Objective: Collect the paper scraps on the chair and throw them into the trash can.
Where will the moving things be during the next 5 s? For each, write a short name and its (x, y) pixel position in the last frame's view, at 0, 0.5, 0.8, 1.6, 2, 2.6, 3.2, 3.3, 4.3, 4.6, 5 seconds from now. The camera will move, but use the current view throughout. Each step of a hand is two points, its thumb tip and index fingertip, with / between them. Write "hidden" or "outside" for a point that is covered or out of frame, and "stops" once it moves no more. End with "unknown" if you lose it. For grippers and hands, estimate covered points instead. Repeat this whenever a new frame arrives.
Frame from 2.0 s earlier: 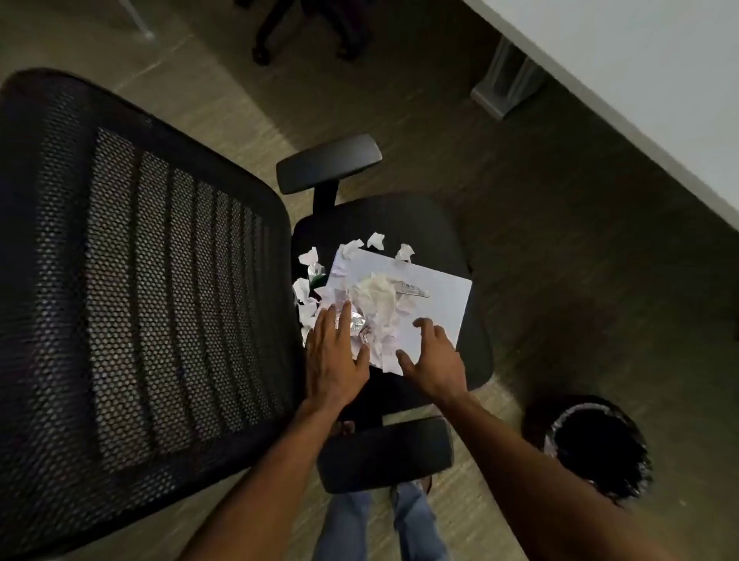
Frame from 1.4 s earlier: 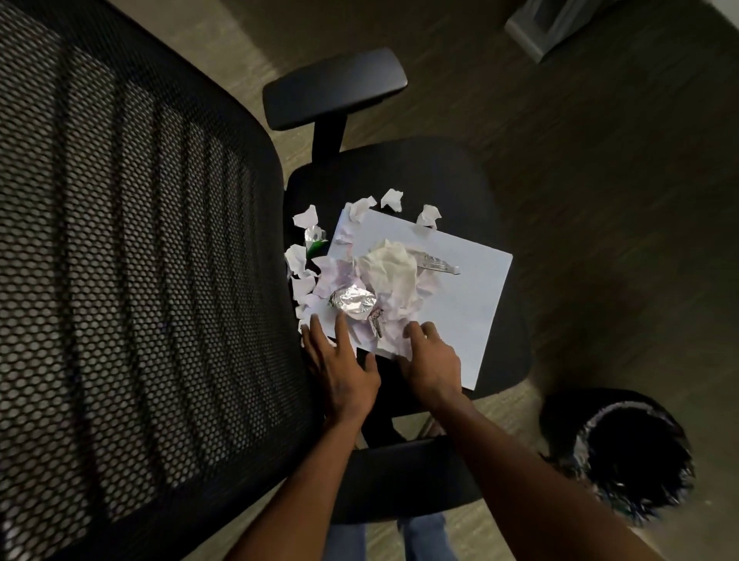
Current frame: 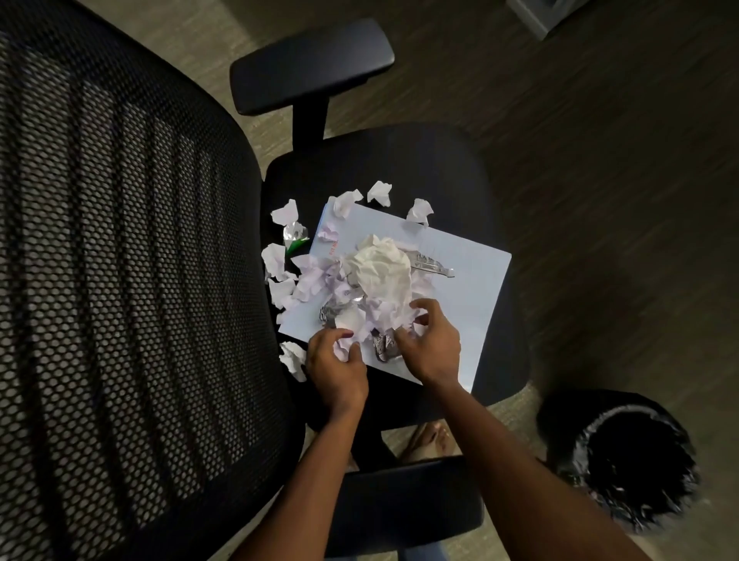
paper scraps with foil wrapper: (381, 335) (416, 346) (428, 355) (421, 355) (407, 347) (432, 378) (410, 381) (417, 383) (669, 493) (643, 475) (637, 455)
left hand: (354, 348)/(351, 336) (361, 347)/(354, 338) (359, 336)/(346, 352) (405, 414)/(362, 375) (378, 386)/(362, 384) (371, 343)/(359, 311) (400, 352)/(397, 347) (413, 350)/(418, 352) (676, 455)/(652, 475) (649, 439)/(635, 453) (654, 437)/(628, 431)
right hand: (394, 325)/(411, 306) (417, 343)/(425, 338) (425, 352)/(433, 345) (401, 321)/(415, 322) (392, 312)/(402, 319) (423, 355)/(423, 352) (433, 349)/(421, 350) (433, 348)/(421, 353) (680, 487)/(688, 486) (659, 468)/(640, 463) (676, 470)/(644, 461)

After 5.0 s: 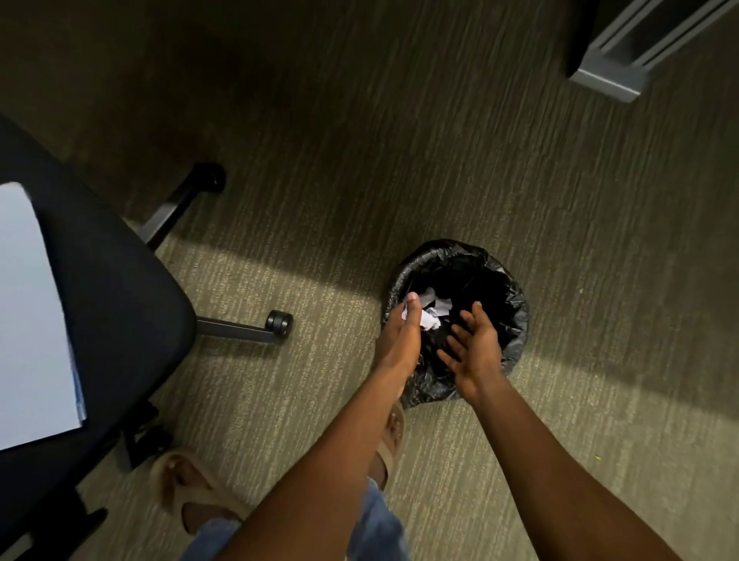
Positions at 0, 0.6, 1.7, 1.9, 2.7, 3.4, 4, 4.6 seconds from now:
left hand: (414, 290)/(414, 296) (287, 286)/(271, 279) outside outside outside outside outside outside
right hand: (472, 305)/(457, 313) (325, 283)/(326, 282) outside outside outside outside outside outside

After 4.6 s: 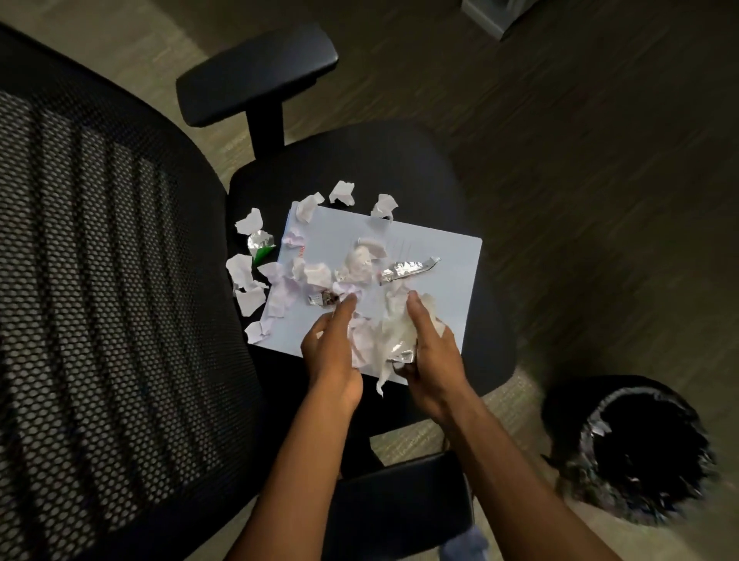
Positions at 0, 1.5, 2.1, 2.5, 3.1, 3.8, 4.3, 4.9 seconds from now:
crumpled tissue with foil and scraps: (389, 340) (625, 451) (608, 445) stops
paper scraps with foil strip: (352, 271) (352, 271) (352, 271) (352, 271) (352, 271) (352, 276) (358, 274) (357, 285)
left hand: (359, 297)/(360, 311) (710, 435)/(696, 450) (687, 420)/(672, 422) (691, 380)/(647, 364) (484, 308)/(453, 288) (359, 303)/(311, 280) (365, 299)/(338, 270) (341, 306)/(341, 289)
right hand: (405, 292)/(386, 300) (720, 459)/(716, 458) (709, 461)/(699, 447) (667, 390)/(662, 378) (495, 316)/(504, 293) (387, 297)/(391, 279) (404, 291)/(408, 281) (340, 285)/(358, 236)

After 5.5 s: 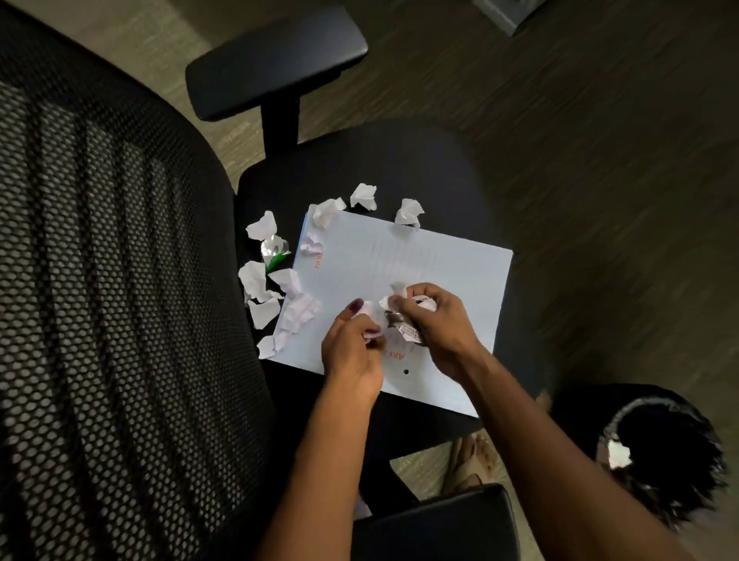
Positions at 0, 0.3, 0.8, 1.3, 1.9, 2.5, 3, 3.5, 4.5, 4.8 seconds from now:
paper scraps with foil strip: (393, 315) (419, 330) (537, 363) (632, 449) (623, 433) (623, 433) (623, 433) (623, 433) hidden hidden
paper scraps with green wrapper: (269, 268) (269, 268) (269, 268) (269, 268) (269, 268) (269, 268) (269, 268) (269, 268) (280, 287) (281, 287)
left hand: (379, 329)/(368, 304) (413, 315)/(434, 305) (606, 334)/(596, 353) (713, 444)/(695, 456) (697, 426)/(678, 433) (707, 386)/(683, 383) (618, 299)/(598, 293) (363, 304)/(323, 285) (311, 326)/(304, 310) (307, 324)/(301, 311)
right hand: (388, 302)/(400, 303) (436, 301)/(428, 320) (609, 356)/(584, 361) (719, 456)/(693, 452) (716, 482)/(698, 470) (688, 421)/(663, 415) (588, 333)/(575, 329) (417, 287)/(416, 279) (334, 280)/(338, 269) (294, 300)/(284, 263)

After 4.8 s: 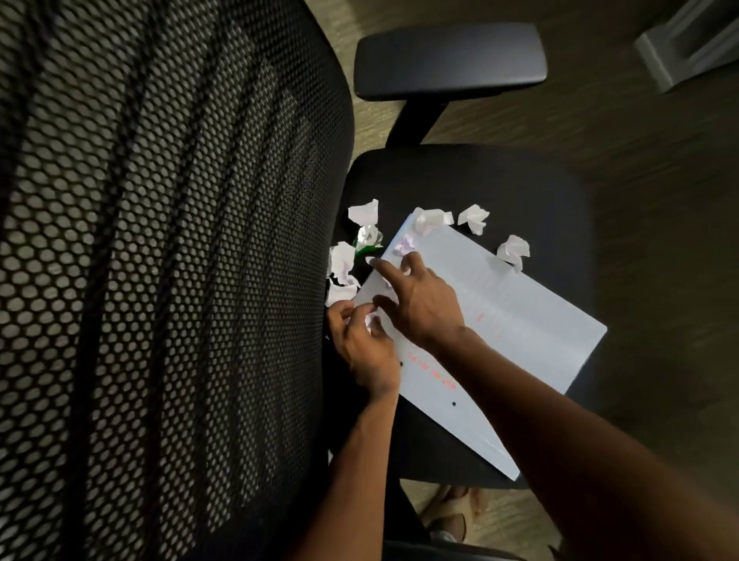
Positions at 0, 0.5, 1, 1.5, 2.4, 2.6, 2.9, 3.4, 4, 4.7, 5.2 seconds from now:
paper scraps with green wrapper: (360, 275) (357, 273) (346, 279) (370, 284) (371, 258) (371, 239) (366, 222) (372, 229) (449, 266) (542, 299) (532, 337)
left hand: (377, 322)/(376, 308) (368, 317)/(329, 276) (367, 318)/(353, 305) (382, 312)/(367, 310) (388, 254)/(354, 249) (385, 234)/(340, 211) (378, 230)/(354, 218) (377, 232)/(360, 222) (381, 210)/(371, 234) (445, 216)/(433, 191) (438, 237)/(428, 230)
right hand: (374, 294)/(376, 256) (364, 273)/(366, 249) (334, 281)/(330, 247) (371, 274)/(378, 262) (449, 278)/(437, 295) (444, 273)/(431, 302) (460, 271)/(432, 307) (423, 265)/(433, 261) (441, 251)/(436, 265) (540, 271)/(540, 267) (516, 311)/(528, 304)

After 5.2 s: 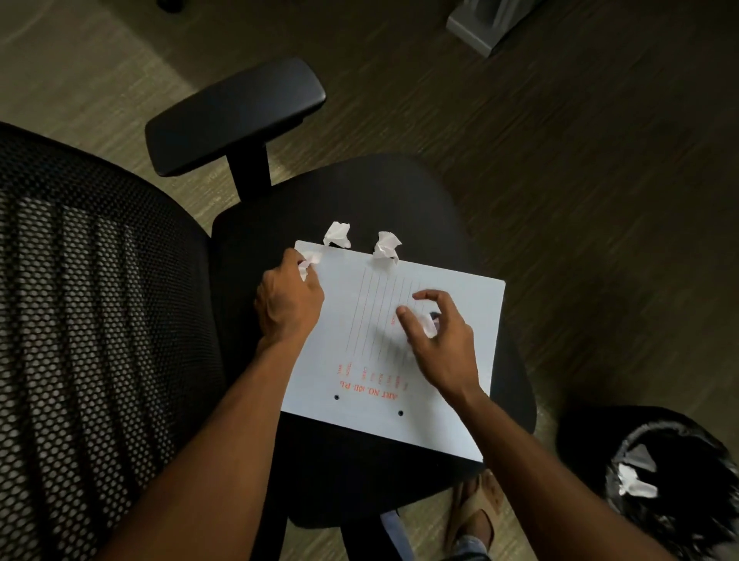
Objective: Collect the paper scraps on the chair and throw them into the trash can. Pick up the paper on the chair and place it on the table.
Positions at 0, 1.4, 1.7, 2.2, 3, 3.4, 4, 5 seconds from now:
paper scraps with green wrapper: (430, 323) (431, 308) (473, 341) (627, 456) (633, 477) (628, 467) (628, 467) hidden
left hand: (310, 267)/(300, 264) (371, 239)/(354, 242) (500, 305)/(498, 325) (693, 454)/(684, 452) (687, 465)/(659, 455) (690, 464)/(670, 452) (702, 397)/(677, 364) (376, 401)/(324, 411)
right hand: (400, 306)/(413, 294) (460, 279)/(443, 286) (534, 315)/(510, 313) (692, 456)/(696, 452) (720, 506)/(705, 496) (722, 501)/(680, 484) (632, 433)/(596, 410) (409, 308)/(433, 247)

